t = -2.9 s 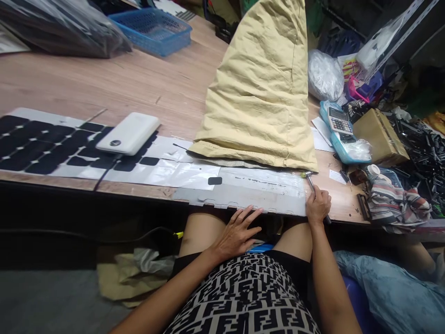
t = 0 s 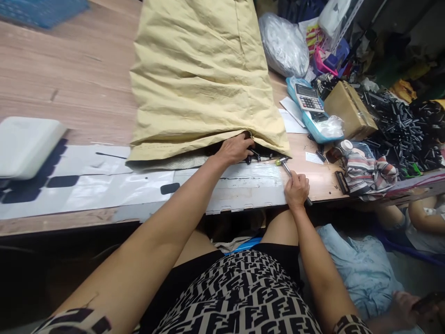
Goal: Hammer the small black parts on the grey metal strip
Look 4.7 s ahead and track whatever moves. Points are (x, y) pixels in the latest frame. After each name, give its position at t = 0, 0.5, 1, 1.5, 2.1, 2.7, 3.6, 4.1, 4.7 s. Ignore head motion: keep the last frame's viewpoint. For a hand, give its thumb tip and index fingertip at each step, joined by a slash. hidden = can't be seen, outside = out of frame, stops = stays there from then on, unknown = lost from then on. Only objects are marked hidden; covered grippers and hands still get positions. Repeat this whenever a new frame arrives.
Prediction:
small hammer with yellow tip: (289, 173) (290, 173) (290, 173) (254, 185) (255, 183) (292, 171) stops
yellow cloth sack: (202, 79) (200, 71) (200, 71) (200, 71) (200, 71) (200, 71) (200, 71) (208, 80) (207, 72)
small black part: (253, 153) (246, 175) (241, 176) (236, 173) (237, 173) (240, 176) hidden hidden hidden
left hand: (251, 153)/(254, 148) (249, 178)/(248, 175) (240, 179)/(240, 174) (240, 176)/(240, 173) (239, 175)/(240, 173) (238, 181)/(236, 178) (251, 184)/(251, 182) (245, 144)/(250, 128) (248, 122)/(247, 105)
right hand: (293, 180)/(291, 172) (293, 179)/(291, 171) (294, 178)/(293, 171) (260, 193)/(254, 183) (264, 190)/(255, 181) (294, 176)/(292, 169) stops

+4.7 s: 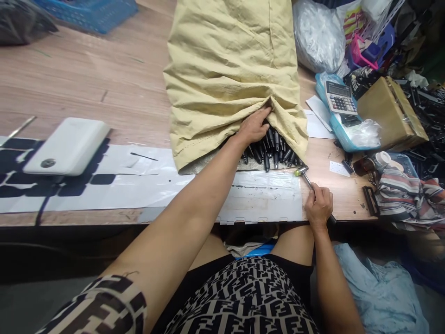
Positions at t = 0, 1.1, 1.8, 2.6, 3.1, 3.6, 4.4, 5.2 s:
small hammer with yellow tip: (309, 185) (310, 184) (267, 196) (297, 183) (296, 185) stops
yellow cloth sack: (234, 74) (225, 56) stops
small black part: hidden (256, 183) (254, 182) (259, 185) (260, 246) hidden hidden hidden
left hand: (270, 126)/(271, 109) (254, 187)/(256, 181) (256, 186)/(256, 182) (255, 188)/(255, 185) (257, 244)/(259, 241) (251, 236)/(246, 241) (271, 163)/(265, 166) (255, 185)/(257, 180)
right hand: (313, 191)/(311, 183) (314, 191)/(313, 184) (277, 205)/(268, 193) (303, 190)/(298, 182) (300, 191)/(299, 184) (301, 191)/(299, 184) (301, 191)/(299, 184) (297, 196)/(294, 185)

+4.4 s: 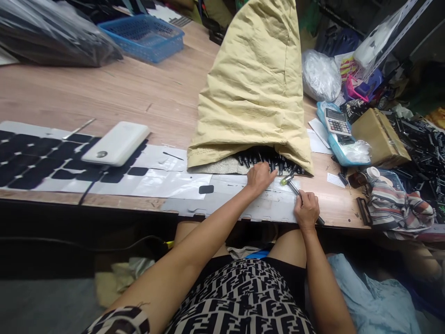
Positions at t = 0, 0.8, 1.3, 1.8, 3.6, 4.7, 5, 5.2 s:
small hammer with yellow tip: (296, 191) (294, 191) (277, 197) (298, 188) (306, 190) stops
small black part: hidden hidden hidden hidden hidden (241, 176) (261, 188) (261, 187)
left hand: (275, 171)/(269, 173) (260, 189)/(261, 185) stops
right hand: (300, 197)/(298, 191) (297, 199)/(295, 191) (282, 204)/(278, 194) (301, 194)/(299, 187) (307, 194)/(307, 188) stops

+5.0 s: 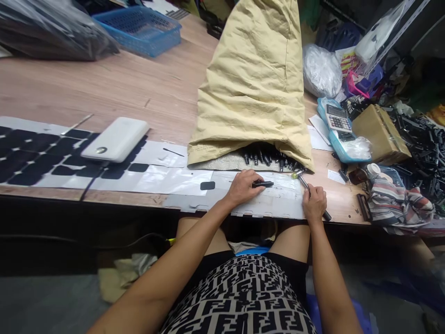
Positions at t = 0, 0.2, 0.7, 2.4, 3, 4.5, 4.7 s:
small hammer with yellow tip: (306, 186) (306, 186) (279, 193) (297, 189) (297, 188) (280, 191) (279, 195)
left hand: (263, 187)/(263, 183) (264, 187)/(263, 183) (266, 186)/(266, 182) (251, 236)/(248, 237) (248, 153)/(244, 155) (264, 188)/(263, 184) (263, 188)/(263, 184)
right hand: (308, 190)/(308, 185) (309, 190)/(308, 186) (284, 201)/(279, 189) (300, 195)/(300, 186) (300, 195)/(300, 187) (286, 201)/(279, 190) (287, 201)/(280, 191)

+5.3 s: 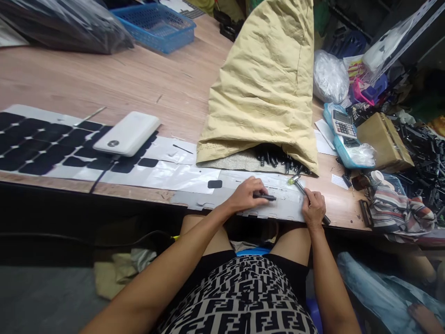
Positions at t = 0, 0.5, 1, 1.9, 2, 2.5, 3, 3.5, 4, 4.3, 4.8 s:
small hammer with yellow tip: (302, 190) (302, 192) (302, 193) (302, 191) (302, 190) (302, 190) (294, 192) (281, 195) (299, 188) stops
small black part: hidden hidden hidden (256, 160) (257, 159) (264, 188) (266, 185) (264, 183) (266, 185) (264, 184) (258, 239)
left hand: (269, 204)/(266, 200) (251, 240)/(253, 234) (271, 197)/(270, 197) (258, 163)/(254, 162) (260, 162)/(254, 161) (262, 190)/(260, 186) (267, 188)/(267, 184) (268, 188)/(268, 184) (267, 187)/(268, 184) (263, 187)/(265, 183) (257, 244)/(260, 240)
right hand: (308, 197)/(305, 189) (307, 197)/(304, 189) (307, 198)/(304, 190) (307, 197)/(304, 189) (307, 197)/(304, 189) (306, 197)/(304, 190) (298, 199)/(295, 189) (288, 203)/(281, 192) (305, 197)/(301, 188) stops

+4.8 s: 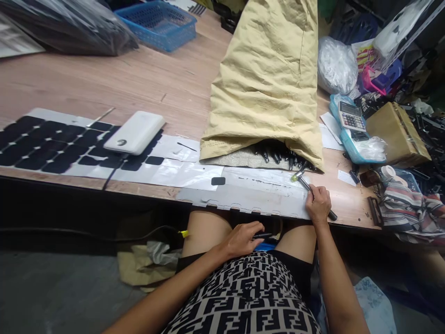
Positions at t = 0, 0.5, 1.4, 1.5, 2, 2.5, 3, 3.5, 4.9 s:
small hammer with yellow tip: (307, 186) (306, 186) (303, 185) (296, 186) (288, 186) (302, 179) (298, 181) (299, 183) (293, 181)
small black part: hidden (265, 157) (273, 178) (271, 177) (271, 177) (270, 179) (254, 238) hidden hidden
left hand: (261, 240)/(264, 237) (272, 164)/(266, 169) (272, 181)/(271, 177) (272, 181)/(271, 177) (272, 180)/(272, 176) (272, 181)/(271, 178) (257, 237)/(254, 241) (268, 234)/(270, 232) (272, 178)/(272, 174)
right hand: (311, 193)/(309, 186) (311, 192)/(309, 186) (307, 192)/(305, 183) (300, 193)/(297, 183) (294, 195)/(288, 184) (308, 185)/(302, 177) (302, 185)/(299, 179) (302, 185)/(300, 179) (298, 187)/(294, 177)

